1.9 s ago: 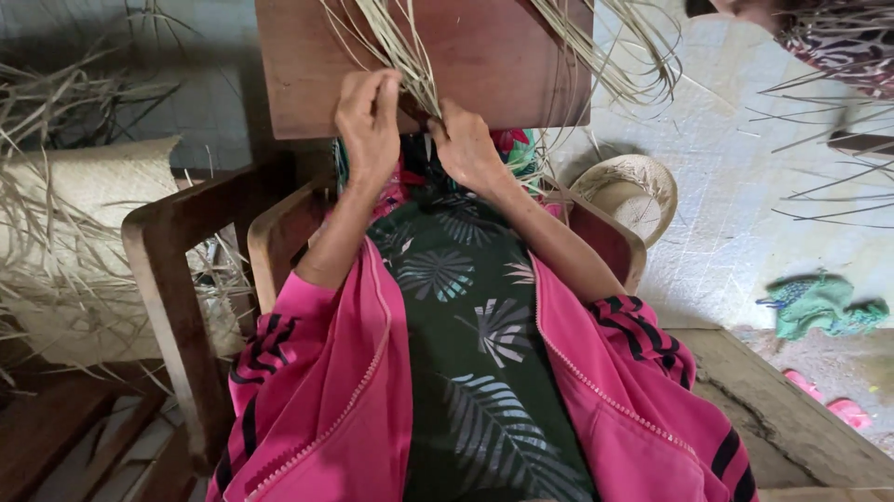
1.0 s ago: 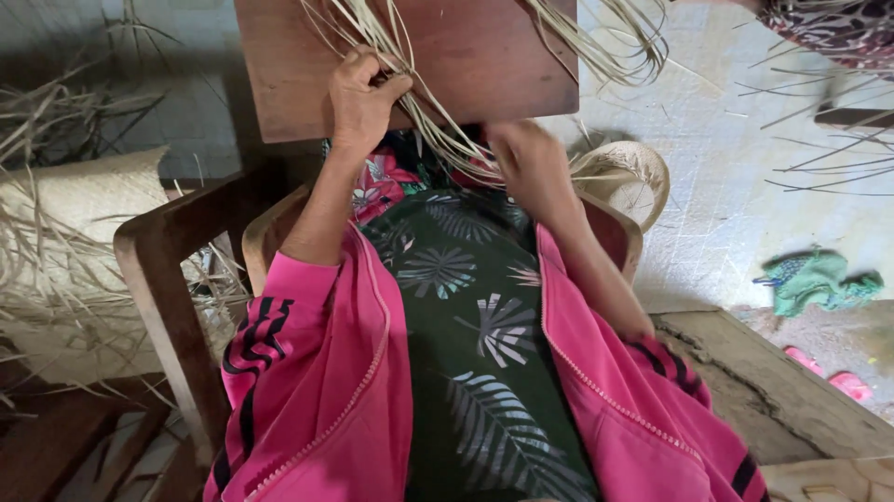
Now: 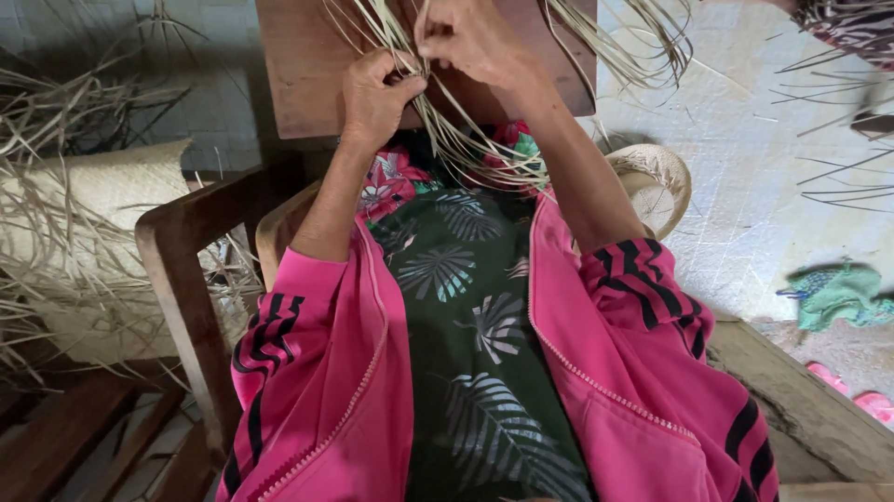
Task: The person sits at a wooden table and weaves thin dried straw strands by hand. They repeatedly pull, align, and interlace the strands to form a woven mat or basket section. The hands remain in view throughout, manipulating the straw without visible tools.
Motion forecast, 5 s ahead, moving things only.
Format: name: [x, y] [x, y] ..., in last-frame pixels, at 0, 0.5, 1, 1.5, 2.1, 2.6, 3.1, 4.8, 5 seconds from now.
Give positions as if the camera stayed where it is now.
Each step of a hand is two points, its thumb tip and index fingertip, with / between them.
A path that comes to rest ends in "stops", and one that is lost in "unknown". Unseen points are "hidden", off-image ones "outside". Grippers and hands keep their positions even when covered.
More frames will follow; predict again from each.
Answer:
partly woven straw bundle: [415, 75] [415, 76] [428, 75] [426, 86] [439, 84] [445, 94] [438, 79] [426, 84] [426, 84]
single straw strand: hidden hidden hidden hidden hidden hidden hidden [770, 142] [885, 164]
left hand: [425, 79]/[424, 67] [425, 81]/[418, 72] [434, 81]/[421, 79] [350, 0]/outside [456, 53]/[451, 40] [539, 96]/[531, 99] [518, 92]/[514, 98] [525, 64]/[561, 15] [510, 73]/[562, 18]
right hand: [419, 54]/[419, 55] [414, 37]/[411, 39] [447, 62]/[453, 61] [440, 109]/[440, 96] [681, 55]/[686, 42] [729, 50]/[718, 36] [686, 7]/outside [841, 172]/[803, 209] outside

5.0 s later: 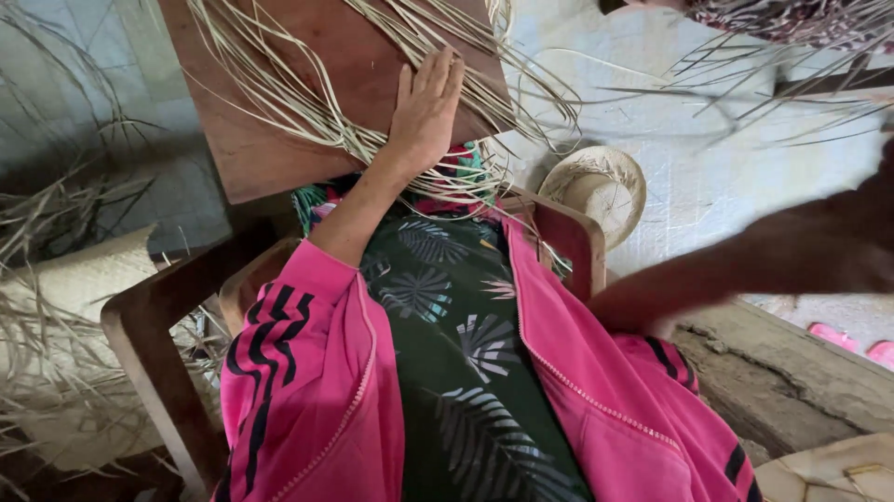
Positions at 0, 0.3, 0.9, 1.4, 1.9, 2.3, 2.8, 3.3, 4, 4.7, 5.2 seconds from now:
partly woven straw bundle: [349, 137] [349, 137] [349, 137] [349, 137] [334, 147] [335, 143] [335, 143] [346, 159] [343, 145] stops
single straw strand: [740, 128] [615, 135] [397, 147] [342, 131] [309, 143] [333, 140] [329, 103] [285, 161] [332, 136] [368, 140] [366, 144]
left hand: [430, 113]/[461, 58] [445, 178]/[435, 130] [393, 151]/[391, 151] [201, 155]/[198, 155] [366, 147]/[360, 123] [321, 144]/[319, 153] [229, 144]/[246, 158] [397, 156]/[399, 149] [252, 153]/[264, 156] [359, 152]/[351, 168] [293, 141]/[299, 151]
right hand: [873, 157]/[879, 164] [497, 126]/[464, 133] [414, 159]/[422, 164] [482, 93]/[471, 106] [375, 135]/[390, 164] [407, 124]/[403, 140] [438, 127]/[435, 143] [403, 160]/[417, 178] [470, 133]/[476, 149] [387, 142]/[392, 158] [444, 155]/[456, 170]

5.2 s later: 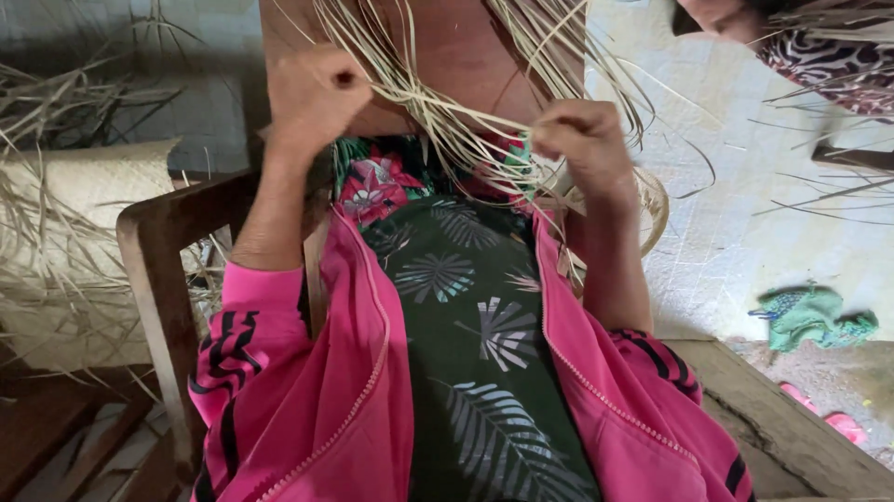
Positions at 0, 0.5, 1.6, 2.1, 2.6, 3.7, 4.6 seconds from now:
partly woven straw bundle: [418, 98] [418, 98] [418, 98] [418, 98] [427, 121] [416, 106] [416, 106]
single straw strand: [447, 105] [511, 76] [459, 149] [490, 147] [478, 133] [449, 120] [452, 104]
left hand: [366, 82]/[369, 95] [246, 25]/outside outside/[228, 8] outside [479, 129]/[480, 134] [242, 35]/[233, 54] [404, 125]/[401, 151]
right hand: [531, 136]/[538, 154] [577, 111]/[574, 132] [620, 267]/[608, 271] [750, 270]/[748, 296] [493, 141]/[498, 153] [522, 155]/[529, 175] [506, 65]/[497, 72]

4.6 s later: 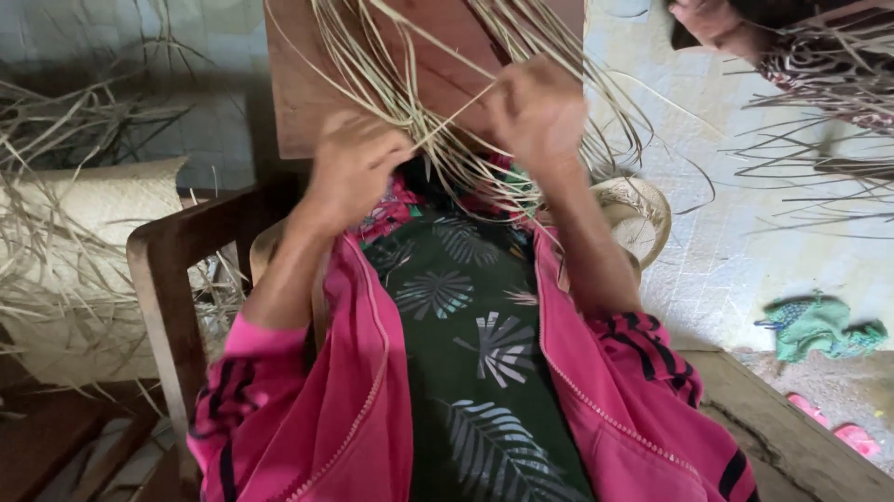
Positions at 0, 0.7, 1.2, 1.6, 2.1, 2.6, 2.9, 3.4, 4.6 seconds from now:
partly woven straw bundle: [416, 120] [409, 125] [400, 130] [405, 131] [401, 126] [405, 125] [405, 128] [403, 131] [400, 119]
left hand: [403, 140]/[400, 164] [389, 123]/[389, 126] [394, 129]/[394, 131] [393, 131]/[395, 132] [383, 124]/[386, 136] [386, 125]/[390, 136] [392, 124]/[398, 130] [383, 140]/[394, 144] [388, 132]/[387, 136]
right hand: [502, 81]/[494, 87] [415, 154]/[423, 153] [407, 157]/[417, 158] [408, 160]/[416, 157] [417, 142]/[423, 139] [414, 140]/[438, 146] [412, 140]/[432, 145] [422, 135]/[422, 147] [418, 116]/[402, 124]

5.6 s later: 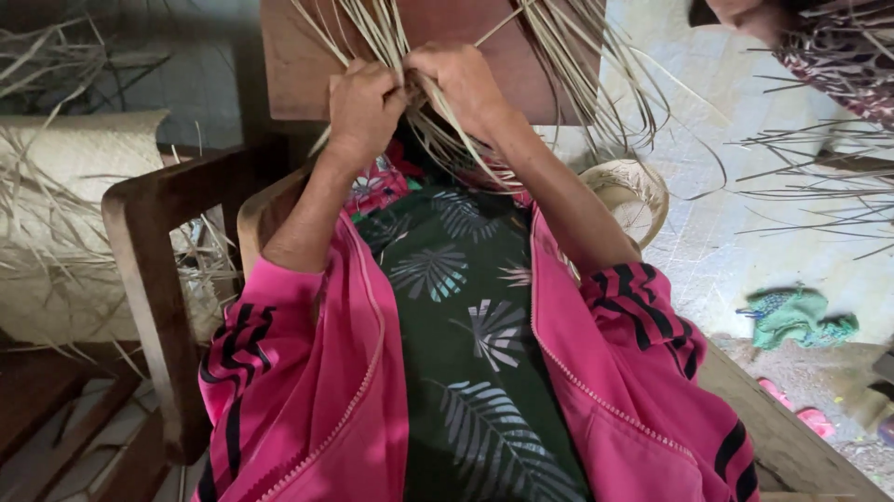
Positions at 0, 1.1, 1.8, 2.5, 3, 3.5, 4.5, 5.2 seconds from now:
partly woven straw bundle: [409, 84] [411, 93] [415, 91] [421, 82] [417, 91] [424, 86] [436, 88] [439, 99]
left hand: [401, 92]/[393, 99] [400, 101]/[400, 105] [415, 106]/[401, 105] [409, 83]/[400, 101] [409, 76]/[398, 98] [415, 81]/[411, 95] unknown
right hand: [415, 90]/[412, 82] [435, 92]/[426, 93] [426, 78]/[424, 74] [414, 94]/[426, 90] [668, 29]/outside [432, 112]/[448, 79] [437, 120]/[436, 131] [482, 157]/[488, 172]

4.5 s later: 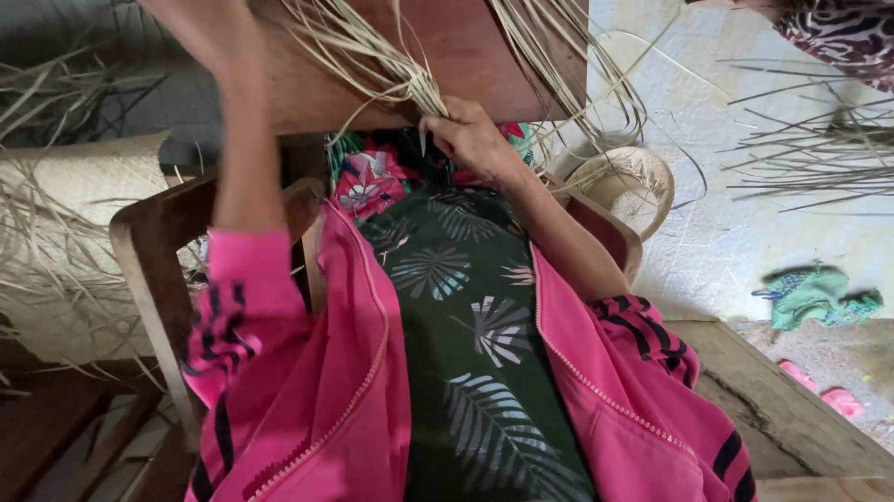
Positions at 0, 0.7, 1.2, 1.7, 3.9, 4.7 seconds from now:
single straw strand: hidden hidden hidden hidden [440, 6] [532, 101]
right hand: [426, 121]/[425, 133] [473, 155]/[481, 170] [492, 50]/outside outside [488, 180]/[489, 175] [806, 261]/[774, 252]

